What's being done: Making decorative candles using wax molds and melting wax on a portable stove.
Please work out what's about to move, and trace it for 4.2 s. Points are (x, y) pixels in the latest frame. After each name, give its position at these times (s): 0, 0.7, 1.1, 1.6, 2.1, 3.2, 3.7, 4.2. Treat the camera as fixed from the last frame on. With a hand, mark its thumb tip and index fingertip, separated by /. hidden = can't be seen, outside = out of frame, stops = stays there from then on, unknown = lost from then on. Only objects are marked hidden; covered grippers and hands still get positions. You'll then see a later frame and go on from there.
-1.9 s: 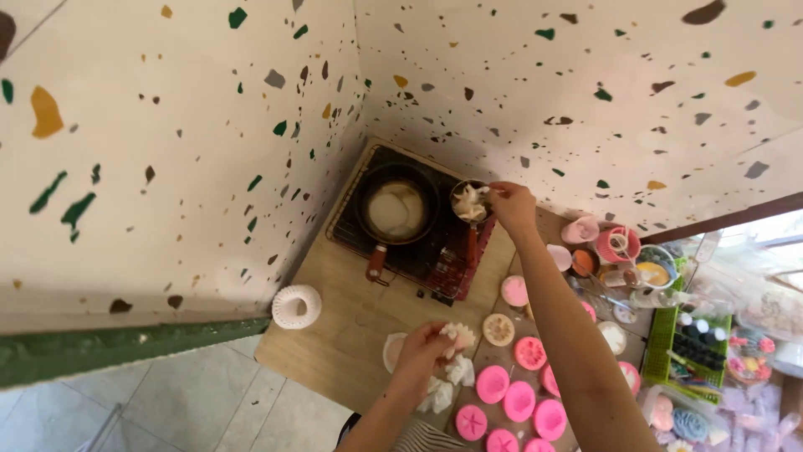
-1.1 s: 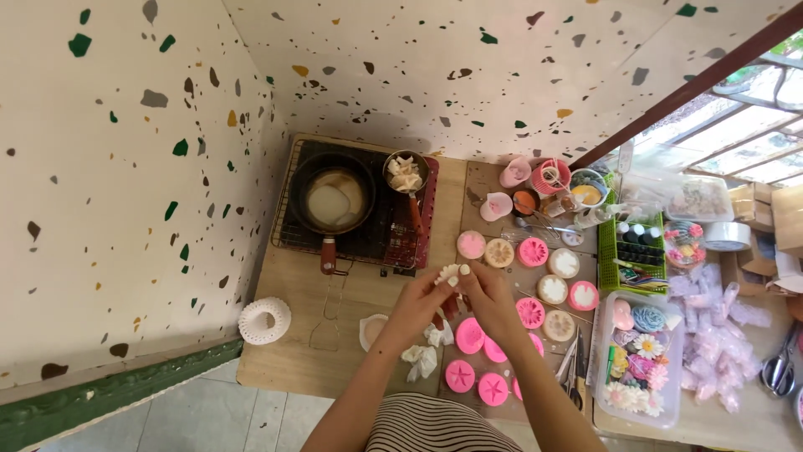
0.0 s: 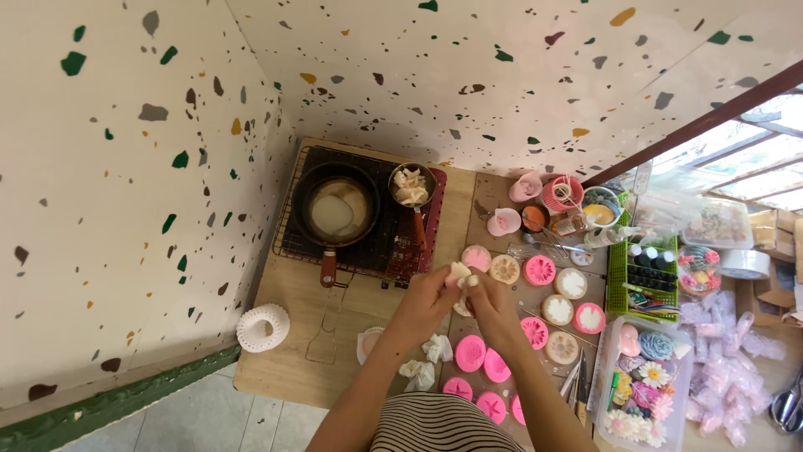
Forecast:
white wax flower piece: (459, 276) (463, 299) (458, 300) (434, 277) (420, 241) (430, 237) (439, 248) (414, 175)
left hand: (461, 281)/(462, 283) (464, 294)/(461, 303) (449, 291)/(461, 286) (426, 272)/(438, 283) (412, 237)/(419, 250) (422, 233)/(431, 255) (440, 246)/(442, 267) (408, 165)/(416, 175)
right hand: (473, 274)/(464, 294) (468, 281)/(456, 295) (475, 278)/(468, 301) (455, 200)/(457, 220) (417, 171)/(419, 186) (459, 236)/(453, 251) (446, 230)/(450, 255) (440, 167)/(437, 168)

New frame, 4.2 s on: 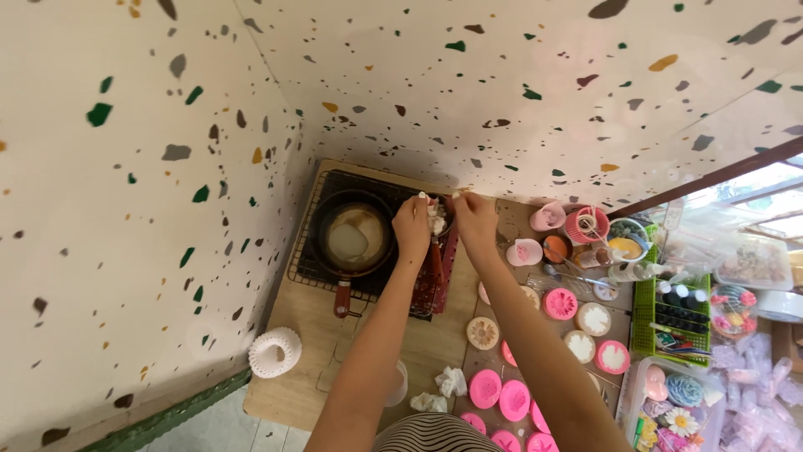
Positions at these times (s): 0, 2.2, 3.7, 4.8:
small steel saucepan with wooden handle: (437, 220) (425, 215) (362, 225) (342, 233)
black frying pan: (354, 235) (354, 235) (302, 288) (390, 270)
left hand: (423, 197)/(431, 205) outside (318, 352)/(319, 359) (395, 343)/(395, 338)
right hand: (456, 198)/(452, 199) (441, 260)/(438, 261) (393, 269)/(388, 270) (388, 338)/(382, 329)

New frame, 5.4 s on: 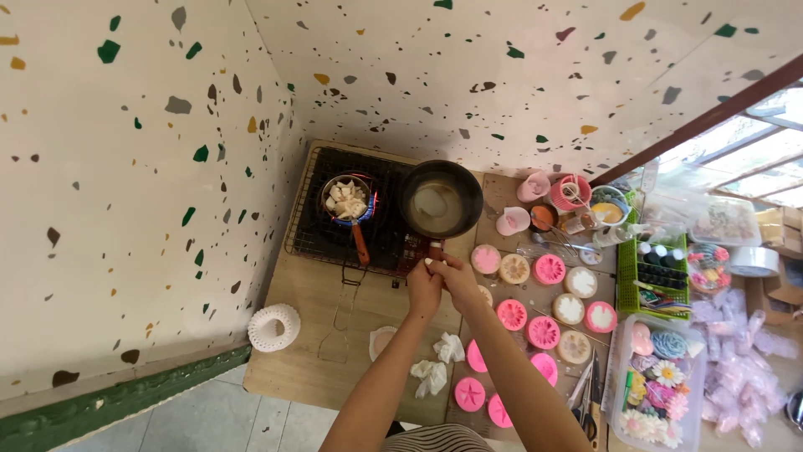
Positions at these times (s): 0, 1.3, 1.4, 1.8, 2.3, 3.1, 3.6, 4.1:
black frying pan: (440, 201) (425, 187) (425, 186) (420, 184) (424, 184) (442, 172) (462, 170) (454, 180)
left hand: (438, 267)/(436, 267) (435, 250)/(418, 250) (435, 254)/(416, 251) (418, 255)/(412, 253) (403, 259)/(414, 257) unknown
right hand: (431, 262)/(428, 257) (436, 252)/(434, 250) (445, 260)/(441, 255) (459, 267)/(454, 273) (411, 243)/(417, 245) (433, 233)/(435, 241) (463, 240)/(467, 246) (460, 246)/(464, 254)

